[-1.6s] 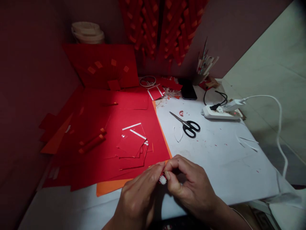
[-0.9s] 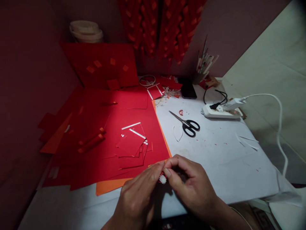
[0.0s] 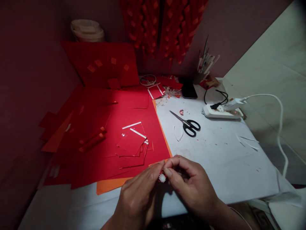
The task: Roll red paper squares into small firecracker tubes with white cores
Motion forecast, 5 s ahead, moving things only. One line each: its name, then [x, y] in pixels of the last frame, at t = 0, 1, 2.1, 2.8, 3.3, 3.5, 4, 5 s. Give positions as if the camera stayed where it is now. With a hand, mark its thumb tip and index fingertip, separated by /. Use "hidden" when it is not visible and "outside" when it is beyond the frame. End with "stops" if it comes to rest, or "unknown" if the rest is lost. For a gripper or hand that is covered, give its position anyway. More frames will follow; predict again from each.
red marker with white cap: [162, 176] [161, 175] [157, 171] [142, 165] [144, 167] [143, 167] [145, 169] [147, 174]
red paper tube with orange bands: [163, 172] [162, 173] [158, 169] [144, 166] [146, 169] [146, 168] [147, 171] [150, 175]
white tape backing strip: hidden [165, 171] [164, 174] [179, 157] [184, 151] stops
left hand: [157, 184]/[166, 173] [158, 181]/[167, 166] [155, 178]/[163, 164] [142, 166]/[144, 157] [146, 165]/[145, 157] [147, 165]/[144, 155] [147, 166]/[145, 158] [144, 169]/[144, 169]
right hand: [166, 172]/[164, 177] [169, 173]/[167, 178] [171, 181]/[169, 186] [190, 165]/[185, 159] [155, 185]/[157, 174] [156, 182]/[155, 175] [158, 185]/[154, 180] [162, 186]/[158, 180]

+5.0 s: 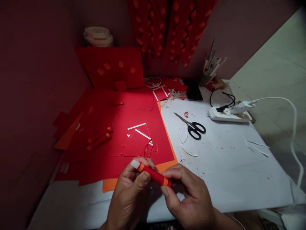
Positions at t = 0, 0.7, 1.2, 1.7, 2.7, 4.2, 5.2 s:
red marker with white cap: [152, 174] [154, 180] [153, 170] [151, 171] [154, 172] [159, 168] [162, 166]
red paper tube with orange bands: [154, 176] [157, 181] [155, 170] [153, 171] [157, 174] [160, 170] [163, 170]
left hand: [149, 169]/[149, 169] [149, 178]/[148, 175] [148, 168]/[146, 156] [144, 162]/[148, 156] [156, 173]/[151, 165] [141, 162]/[137, 186] [155, 162]/[154, 155]
right hand: [166, 187]/[162, 180] [167, 187]/[162, 184] [168, 180]/[162, 173] [167, 182]/[161, 176] [165, 182]/[159, 175] [160, 179]/[157, 182] [166, 172]/[162, 190]

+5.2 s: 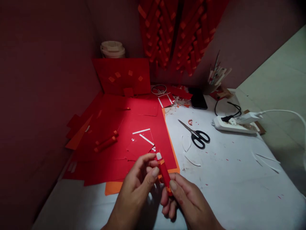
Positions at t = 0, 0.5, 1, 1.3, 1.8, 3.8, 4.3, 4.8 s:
red marker with white cap: [164, 172] [161, 175] [163, 174] [162, 173] [159, 170] hidden hidden [184, 157]
red paper tube with orange bands: [165, 176] [162, 178] [164, 177] [164, 175] [160, 172] [114, 137] [111, 137] [111, 137]
left hand: [158, 168]/[157, 160] [163, 168]/[166, 168] [159, 167]/[166, 161] [158, 166]/[161, 163] [161, 166]/[161, 167] [120, 140]/[120, 134] [146, 159]/[138, 139] [140, 165]/[136, 145]
right hand: [169, 178]/[163, 197] [164, 186]/[161, 200] [167, 182]/[160, 191] [166, 182]/[163, 179] [164, 186]/[164, 177] unknown

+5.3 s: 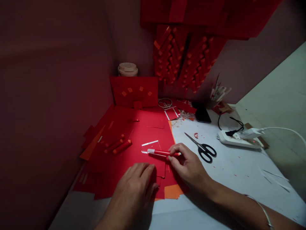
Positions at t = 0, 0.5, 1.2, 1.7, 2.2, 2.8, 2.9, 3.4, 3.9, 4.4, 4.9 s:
red marker with white cap: [162, 153] [155, 156] [158, 156] [158, 156] [162, 173] [176, 168] [177, 168] [176, 186] [180, 183] [178, 168] [177, 169]
red paper square with orange borders and white tape: hidden [158, 169] [161, 177] [164, 172] [166, 180] [173, 182] [172, 180] [180, 181] [180, 182] [185, 200] [166, 186]
left hand: [151, 180]/[156, 171] [151, 177]/[157, 167] [160, 183]/[161, 169] [159, 181]/[166, 178] [160, 192]/[169, 188] [168, 191]/[176, 189] [167, 189]/[174, 188] [173, 196]/[179, 197] [172, 191]/[175, 190] [178, 214]/[178, 217] [160, 172]/[158, 171]
right hand: [172, 156]/[171, 156] [165, 160]/[160, 158] [167, 161]/[163, 161] [168, 161]/[163, 157] [175, 177]/[169, 174] [188, 175]/[182, 170] [188, 176]/[182, 172] [189, 187]/[184, 189] [192, 187]/[185, 187] [191, 177]/[181, 171] [208, 156]/[203, 148]

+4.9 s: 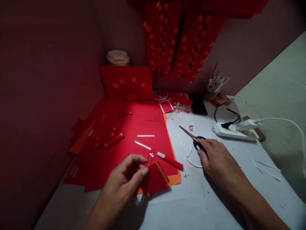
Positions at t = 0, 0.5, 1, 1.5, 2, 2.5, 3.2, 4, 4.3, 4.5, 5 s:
black-handled scissors: [196, 141] [197, 144] [188, 162] [177, 174] [177, 176] [177, 178] [177, 179] stops
red paper square with orange borders and white tape: [154, 179] [151, 180] [136, 171] [135, 174] [137, 176] [138, 177] [138, 178] stops
left hand: [148, 166]/[147, 164] [141, 163]/[136, 162] [135, 159]/[133, 156] [134, 161]/[133, 158] [136, 166]/[136, 161] [137, 167]/[137, 163] [138, 167]/[138, 164] [138, 168]/[139, 165] stops
right hand: [201, 149]/[197, 141] [202, 151]/[196, 143] [192, 168]/[182, 154] [188, 186]/[172, 171] [189, 189]/[171, 173] [190, 191]/[171, 176] [190, 191]/[171, 176] [189, 190]/[171, 176] [188, 190]/[171, 177] [188, 190]/[172, 177] [188, 193]/[171, 178]

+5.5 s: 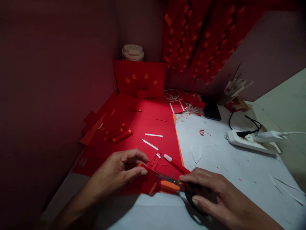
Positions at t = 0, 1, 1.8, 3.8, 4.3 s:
red marker with white cap: [177, 164] [177, 164] [179, 167] [214, 157] [210, 167]
black-handled scissors: [184, 186] [199, 152] [204, 149] stops
red paper square with orange borders and white tape: [145, 180] [147, 179] [176, 188] hidden [176, 185]
left hand: [147, 169]/[147, 166] [146, 166]/[146, 162] [164, 199]/[174, 202] unknown
right hand: [194, 200]/[178, 184] [204, 159]/[200, 147] [188, 172]/[186, 172] [196, 163]/[198, 169] [190, 171]/[196, 180]

